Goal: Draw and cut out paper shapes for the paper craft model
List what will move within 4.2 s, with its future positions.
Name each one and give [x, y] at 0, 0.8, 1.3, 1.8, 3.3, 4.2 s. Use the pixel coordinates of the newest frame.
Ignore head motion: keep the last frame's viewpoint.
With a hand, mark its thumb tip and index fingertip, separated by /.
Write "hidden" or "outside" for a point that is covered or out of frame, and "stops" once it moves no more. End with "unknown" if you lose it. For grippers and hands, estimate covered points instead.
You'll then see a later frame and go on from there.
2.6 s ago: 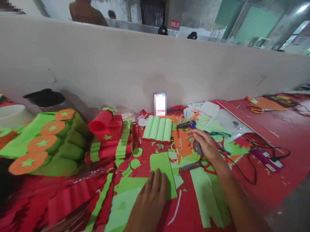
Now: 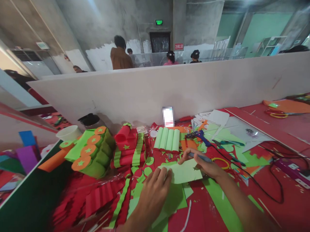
gray-blue pen: [201, 157] [190, 163] [175, 164] [174, 166] [175, 165] [176, 164]
pale green paper strip: [183, 172] [173, 169] [173, 170] [170, 171] [166, 170] [164, 168]
left hand: [163, 182]/[171, 173] [180, 205]/[174, 184] [181, 207]/[174, 182] stops
right hand: [192, 153]/[186, 160] [180, 156]/[176, 153] [166, 167]/[166, 167] [167, 168]/[166, 169] stops

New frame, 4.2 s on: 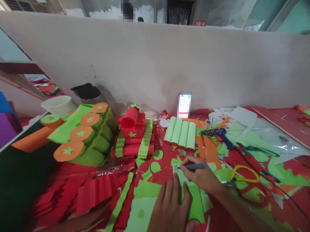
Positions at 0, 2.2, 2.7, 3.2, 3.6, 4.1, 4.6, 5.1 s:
gray-blue pen: [193, 166] [202, 171] [237, 162] [221, 176] [221, 179] [233, 177] [231, 171] [231, 187]
pale green paper strip: [187, 175] [217, 206] [217, 206] [207, 188] [206, 199] [211, 197] [205, 192] [206, 195]
right hand: [181, 168]/[182, 170] [186, 167]/[182, 167] [214, 157]/[210, 156] [210, 180]/[206, 174] [207, 175]/[199, 169] [212, 167]/[202, 159] [211, 162]/[208, 159] [213, 173]/[209, 173]

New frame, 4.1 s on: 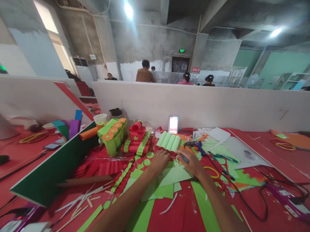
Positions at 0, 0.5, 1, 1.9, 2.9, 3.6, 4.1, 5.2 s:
gray-blue pen: [184, 157] [184, 155] [180, 159] [176, 163] [176, 164] [172, 166] [172, 166] hidden
pale green paper strip: [175, 174] [174, 175] [175, 177] [175, 177] [175, 177] [175, 174] [151, 160] [137, 152]
scissors with yellow and red handles: [209, 176] [209, 176] [209, 176] [209, 176] [209, 176] [203, 179] [203, 180] [175, 172]
left hand: [169, 159]/[169, 160] [164, 159]/[166, 159] [165, 167]/[167, 166] [166, 168]/[168, 168] [160, 172]/[166, 164] [158, 174]/[160, 174] [153, 160]/[154, 157] [153, 152]/[157, 159]
right hand: [178, 156]/[175, 154] [178, 154]/[179, 154] [176, 158]/[177, 161] [175, 160]/[176, 162] [175, 165]/[171, 165] [208, 182]/[200, 173] [213, 186]/[200, 177] [168, 170]/[166, 165]

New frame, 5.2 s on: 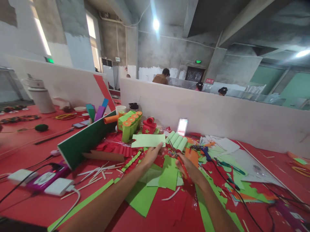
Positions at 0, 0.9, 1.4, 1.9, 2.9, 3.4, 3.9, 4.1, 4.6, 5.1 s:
pale green paper strip: [149, 140] [152, 142] [152, 143] [151, 143] [153, 141] [152, 141] [152, 141] [152, 141] [154, 140] [150, 147]
left hand: [163, 143]/[165, 151] [165, 146]/[162, 158] [166, 148]/[162, 159] [166, 149]/[162, 159] [168, 148]/[164, 155] [167, 148]/[164, 155] [166, 148]/[163, 154] [166, 148]/[164, 154] [163, 143]/[160, 151] [165, 147]/[162, 157]
right hand: [174, 161]/[173, 157] [171, 162]/[170, 167] [171, 164]/[170, 166] [171, 163]/[172, 167] [172, 160]/[171, 166] [171, 161]/[170, 166] [170, 161]/[170, 165] [170, 161]/[170, 165] [172, 159]/[171, 164] [174, 158]/[170, 161]

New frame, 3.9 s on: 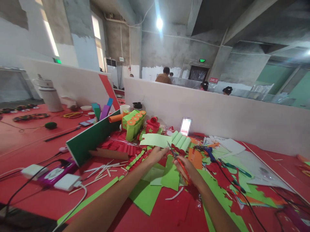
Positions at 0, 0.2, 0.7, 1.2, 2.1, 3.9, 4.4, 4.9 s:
pale green paper strip: [156, 140] [156, 140] [157, 140] [154, 146] [153, 146] hidden [160, 144] [153, 147]

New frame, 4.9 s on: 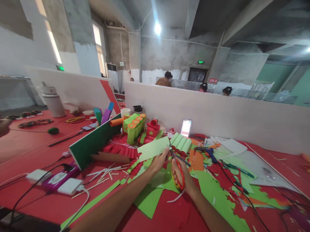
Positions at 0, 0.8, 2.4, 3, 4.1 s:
pale green paper strip: [154, 149] [157, 150] [177, 146] [168, 141] [166, 140]
scissors with yellow and red handles: [175, 166] [199, 156] [191, 158] [177, 162] [178, 162]
left hand: [169, 149]/[166, 161] [172, 153]/[169, 165] [175, 152]/[171, 156] [170, 146]/[168, 151] [171, 147]/[169, 152]
right hand: [171, 161]/[171, 166] [203, 148]/[194, 151] [183, 153]/[185, 150] [173, 159]/[170, 160] [175, 158]/[171, 159]

